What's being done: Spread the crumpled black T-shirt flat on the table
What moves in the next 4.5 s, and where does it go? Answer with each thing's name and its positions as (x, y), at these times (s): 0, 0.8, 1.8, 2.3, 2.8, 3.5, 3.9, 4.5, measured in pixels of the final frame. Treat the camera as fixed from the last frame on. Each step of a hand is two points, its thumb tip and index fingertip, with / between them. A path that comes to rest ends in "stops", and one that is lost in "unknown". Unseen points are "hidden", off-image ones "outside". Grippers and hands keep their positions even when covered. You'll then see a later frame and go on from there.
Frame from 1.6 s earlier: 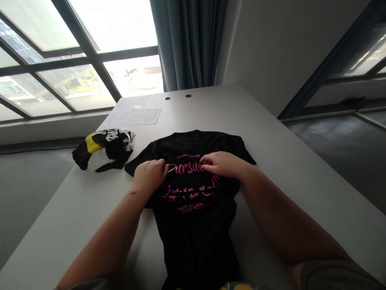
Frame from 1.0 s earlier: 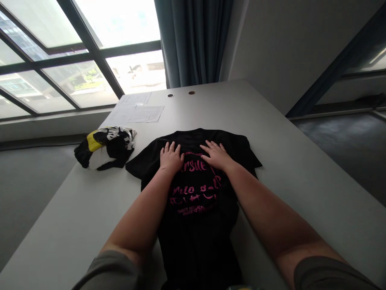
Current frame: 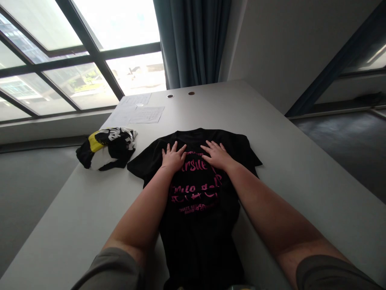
black T-shirt with pink lettering: (195, 195) (197, 194) (198, 190) stops
left hand: (187, 153)/(185, 145) (183, 143)/(180, 136) (184, 135)/(181, 129) (183, 131)/(178, 127) (179, 129)/(176, 124) (165, 173)/(165, 162) stops
right hand: (202, 156)/(200, 146) (211, 139)/(213, 131) (204, 128)/(206, 123) (204, 130)/(208, 125) (203, 131)/(203, 124) (203, 128)/(202, 126) (259, 148)/(254, 149) unknown

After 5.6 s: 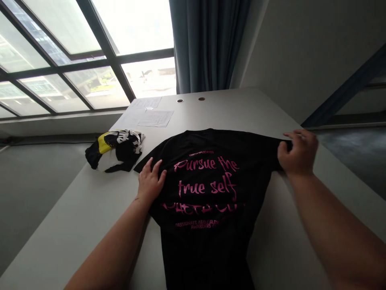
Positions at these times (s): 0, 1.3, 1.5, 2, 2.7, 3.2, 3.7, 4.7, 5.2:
left hand: (162, 172)/(158, 162) (139, 152)/(135, 143) (160, 157)/(158, 149) (168, 163)/(166, 153) (168, 164)/(165, 154) (167, 159)/(163, 151) (167, 147)/(160, 142) (188, 144)/(179, 138) (188, 143)/(183, 136)
right hand: (277, 146)/(277, 135) (238, 163)/(234, 154) (238, 162)/(237, 148) (254, 150)/(257, 143) (269, 142)/(272, 137) (246, 143)/(251, 137) (247, 141)/(251, 135) (247, 141)/(252, 135) (257, 144)/(262, 138)

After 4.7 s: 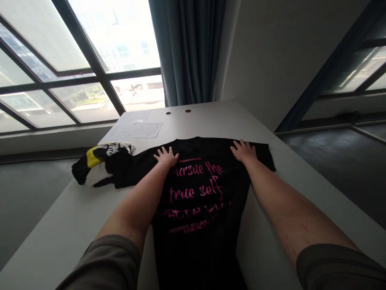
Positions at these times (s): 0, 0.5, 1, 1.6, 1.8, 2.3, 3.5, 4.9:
left hand: (178, 152)/(170, 147) (178, 151)/(173, 145) (180, 151)/(177, 143) (182, 147)/(176, 141) (182, 148)/(180, 142) (185, 150)/(186, 146) (182, 147)/(178, 141) (170, 178)/(170, 166)
right hand: (231, 146)/(235, 141) (240, 148)/(244, 143) (243, 151)/(244, 146) (230, 154)/(233, 148) (238, 151)/(241, 146) (188, 151)/(189, 145) (198, 144)/(202, 138) (239, 153)/(236, 145)

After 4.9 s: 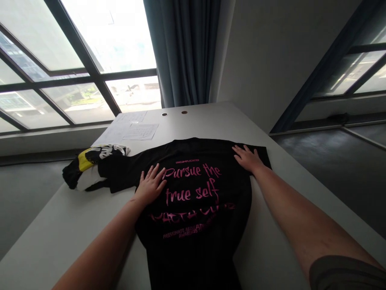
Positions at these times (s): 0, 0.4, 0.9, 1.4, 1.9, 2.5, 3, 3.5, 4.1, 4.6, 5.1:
left hand: (165, 182)/(166, 169) (155, 201)/(159, 188) stops
right hand: (235, 156)/(232, 148) (236, 156)/(231, 151) (231, 151)/(231, 145) (231, 147)/(231, 142) (251, 150)/(255, 145) (265, 150)/(267, 149) (261, 156)/(260, 155) (239, 149)/(233, 135) (214, 162)/(215, 154) (221, 147)/(223, 141) (207, 151)/(215, 145)

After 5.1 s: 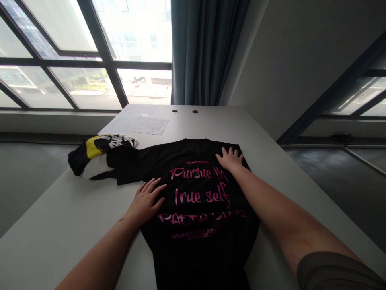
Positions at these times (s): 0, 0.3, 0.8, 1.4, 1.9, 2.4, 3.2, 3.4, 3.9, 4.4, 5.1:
left hand: (162, 198)/(166, 186) (162, 198)/(166, 186) (163, 198)/(167, 185) (162, 198)/(167, 185) (162, 196)/(165, 185) (161, 195)/(164, 184) (150, 183)/(148, 178) (142, 179)/(138, 173) (130, 175)/(126, 171) (131, 174)/(129, 171) (182, 156)/(180, 151)
right hand: (216, 154)/(224, 148) (229, 149)/(233, 144) (215, 151)/(220, 144) (231, 166)/(233, 156) (231, 172)/(232, 163) (244, 155)/(239, 152) (244, 158)/(241, 153) (245, 158)/(243, 153) (247, 158)/(244, 155) (248, 162)/(245, 159) (244, 163)/(243, 152)

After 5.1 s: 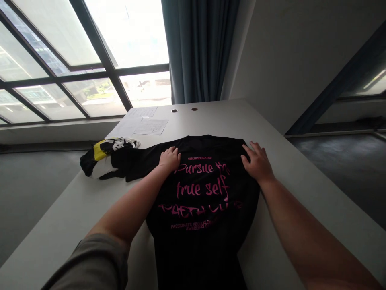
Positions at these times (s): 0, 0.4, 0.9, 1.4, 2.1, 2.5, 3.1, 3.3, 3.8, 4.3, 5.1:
left hand: (180, 153)/(179, 149) (186, 146)/(181, 140) (188, 147)/(184, 140) (188, 147)/(183, 140) (183, 146)/(180, 140) (186, 150)/(182, 142) (151, 163)/(148, 157) (154, 165)/(148, 157) (137, 172)/(132, 167) (135, 171)/(132, 170) (142, 160)/(138, 152)
right hand: (242, 157)/(242, 146) (233, 170)/(230, 158) (232, 170)/(231, 158) (214, 145)/(222, 138) stops

